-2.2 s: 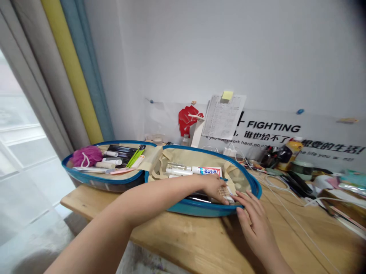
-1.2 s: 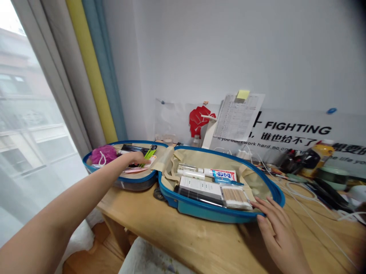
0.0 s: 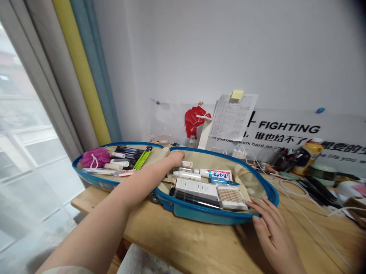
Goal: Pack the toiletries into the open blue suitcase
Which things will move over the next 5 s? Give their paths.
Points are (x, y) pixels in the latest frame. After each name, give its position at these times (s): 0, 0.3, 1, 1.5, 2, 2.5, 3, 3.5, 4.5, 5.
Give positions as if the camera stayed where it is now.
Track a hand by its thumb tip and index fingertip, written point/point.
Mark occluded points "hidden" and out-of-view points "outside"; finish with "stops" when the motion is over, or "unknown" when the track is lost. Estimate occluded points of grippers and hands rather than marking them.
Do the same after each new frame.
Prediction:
slim green and pink packet: (143, 159) (143, 159) (142, 157) (145, 153) (190, 170) (193, 185) stops
left hand: (181, 164)/(183, 159) (184, 154)/(185, 151) (145, 168)/(140, 165) (146, 157)/(144, 156) (185, 173)/(186, 166) (187, 184)/(188, 179) (187, 184)/(188, 180) (188, 183)/(188, 180) (138, 161)/(134, 164) (136, 165)/(134, 166)

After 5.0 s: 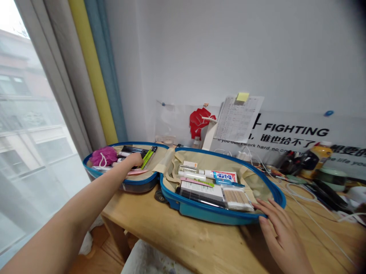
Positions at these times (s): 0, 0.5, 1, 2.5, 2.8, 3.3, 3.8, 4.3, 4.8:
slim green and pink packet: (146, 158) (144, 146) (186, 159) (202, 187) stops
slim green and pink packet: hidden (147, 159) (147, 159) (147, 159) (147, 159) (147, 159) (147, 159) (147, 156) (158, 144)
left hand: (142, 164)/(141, 165) (144, 150)/(144, 152) (179, 165)/(180, 158) (195, 189)/(197, 179) (196, 188)/(197, 180) (196, 172)/(196, 163) (145, 164)/(141, 165) (145, 164)/(141, 165) (160, 147)/(157, 149)

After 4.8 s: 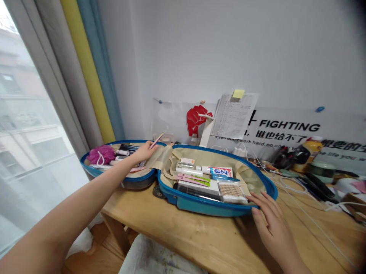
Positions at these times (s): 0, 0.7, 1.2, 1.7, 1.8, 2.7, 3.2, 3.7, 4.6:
slim green and pink packet: (156, 142) (200, 188) (199, 186) (199, 186) (199, 186) (207, 188) stops
round pink sponge in clear wrapper: (137, 169) (137, 169) (137, 169) (137, 169) (137, 169) (136, 168) (169, 157) (195, 185) (190, 186)
left hand: (157, 145)/(155, 147) (193, 189)/(193, 182) (192, 188)/(192, 182) (192, 188)/(192, 182) (193, 184)/(192, 179) (135, 173)/(140, 167) (163, 161)/(170, 154) (195, 190)/(191, 178) (189, 181)/(191, 165)

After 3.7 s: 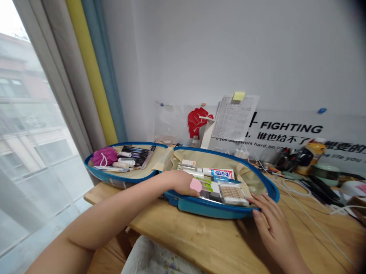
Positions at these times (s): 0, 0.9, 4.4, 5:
left hand: (196, 191)/(192, 179) (190, 182)/(191, 167) (126, 166)/(127, 166) (131, 169)/(131, 171)

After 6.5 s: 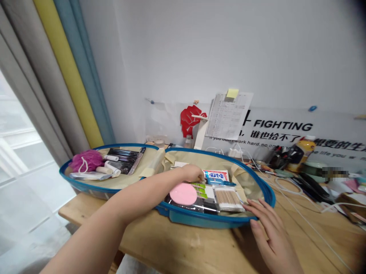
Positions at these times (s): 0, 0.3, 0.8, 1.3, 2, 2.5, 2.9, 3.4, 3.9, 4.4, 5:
small white tube: (203, 180) (201, 175) (200, 174) (201, 174) hidden hidden (202, 175) (201, 173) (201, 172) (201, 174) hidden
left hand: (199, 182)/(201, 182) (203, 173)/(200, 173) (207, 165)/(210, 169) (206, 165)/(210, 164) (204, 180)/(209, 180) (198, 181)/(205, 184) (208, 170)/(206, 172) (204, 161)/(207, 164) (207, 162)/(207, 163) (204, 166)/(208, 166) (208, 176)/(210, 176)

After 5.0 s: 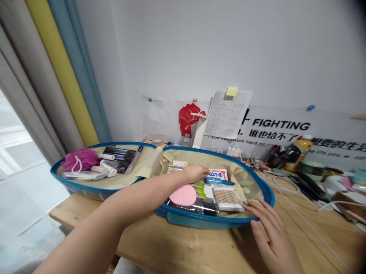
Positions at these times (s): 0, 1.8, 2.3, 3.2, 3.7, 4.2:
beige tube with white cap: (100, 170) (100, 170) (102, 170) (185, 172) (188, 176) (186, 172)
left hand: (207, 175)/(209, 175) (101, 163)/(104, 161) (97, 171)/(105, 169) (181, 173)/(183, 168) (180, 178)/(183, 175) (180, 169)/(181, 173)

